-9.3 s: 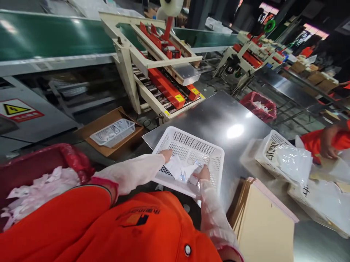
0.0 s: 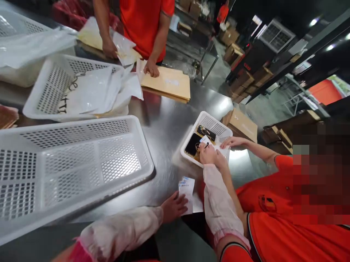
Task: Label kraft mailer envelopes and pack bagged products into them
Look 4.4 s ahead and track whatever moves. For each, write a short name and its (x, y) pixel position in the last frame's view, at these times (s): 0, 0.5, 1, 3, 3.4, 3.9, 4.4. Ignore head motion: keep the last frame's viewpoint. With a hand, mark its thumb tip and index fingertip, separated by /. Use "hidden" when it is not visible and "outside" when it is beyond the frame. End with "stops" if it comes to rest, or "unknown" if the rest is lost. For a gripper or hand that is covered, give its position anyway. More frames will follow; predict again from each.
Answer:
white pen with black tip: (206, 147) (191, 183) hidden hidden (173, 183) (174, 183) (172, 181)
bunch of white shipping labels: (186, 194) (165, 188) (161, 184) (162, 186) (159, 188) (156, 192) (156, 192)
left hand: (183, 214)/(188, 208) (164, 211)/(166, 198) (162, 191)/(166, 186) (161, 191)/(164, 184) (157, 187)/(160, 182) stops
right hand: (201, 144)/(201, 146) (192, 174)/(186, 180) unknown

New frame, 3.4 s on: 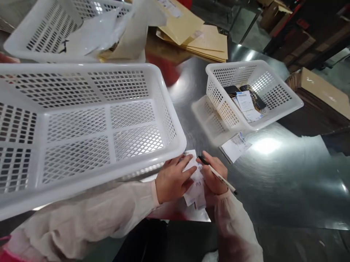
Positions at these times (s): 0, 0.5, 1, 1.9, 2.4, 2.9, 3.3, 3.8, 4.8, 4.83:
white pen with black tip: (218, 175) (223, 176) (216, 171) (216, 171) (216, 171) (233, 182) (227, 185) (227, 185) (239, 185) (236, 185)
bunch of white shipping labels: (193, 179) (189, 184) (188, 185) (189, 185) (189, 185) (190, 185) stops
left hand: (191, 178)/(195, 170) (190, 177)/(196, 170) (192, 175)/(198, 170) (193, 176)/(197, 172) (193, 176)/(197, 172) (193, 186)/(202, 184) (191, 186)/(202, 184) (191, 186)/(201, 183) (189, 182)/(194, 183) (188, 182)/(191, 184)
right hand: (203, 163)/(200, 154) (207, 161)/(202, 158) (199, 159)/(201, 172) (200, 159)/(203, 173) (201, 159)/(204, 174) (217, 165)/(215, 182) (212, 171)/(215, 188) (211, 171)/(216, 188) (221, 169)/(218, 178) (221, 169)/(218, 172)

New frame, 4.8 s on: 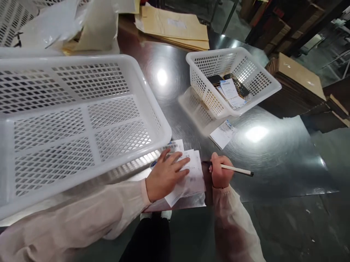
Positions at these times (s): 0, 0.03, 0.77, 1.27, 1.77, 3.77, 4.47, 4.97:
white pen with black tip: (228, 167) (226, 167) (219, 172) (218, 172) (219, 172) (222, 154) (245, 140) (244, 141)
bunch of white shipping labels: (185, 173) (185, 173) (185, 173) (184, 174) (185, 174) (185, 174) (211, 164) (211, 164)
small stack of white shipping labels: (223, 134) (223, 134) (223, 134) (223, 134) (223, 134) (227, 133) (220, 150) (219, 150)
left hand: (181, 172)/(187, 173) (181, 172)/(184, 174) (186, 176)/(195, 172) (185, 176)/(195, 172) (185, 177)/(195, 173) (180, 161)/(187, 162) (212, 157)/(221, 148) (210, 157)/(219, 149)
right hand: (210, 155)/(209, 164) (211, 155)/(209, 159) (205, 159)/(208, 176) (206, 159)/(208, 175) (206, 160)/(207, 175) (220, 145)/(222, 138) (231, 134)/(229, 139) (233, 133)/(235, 146)

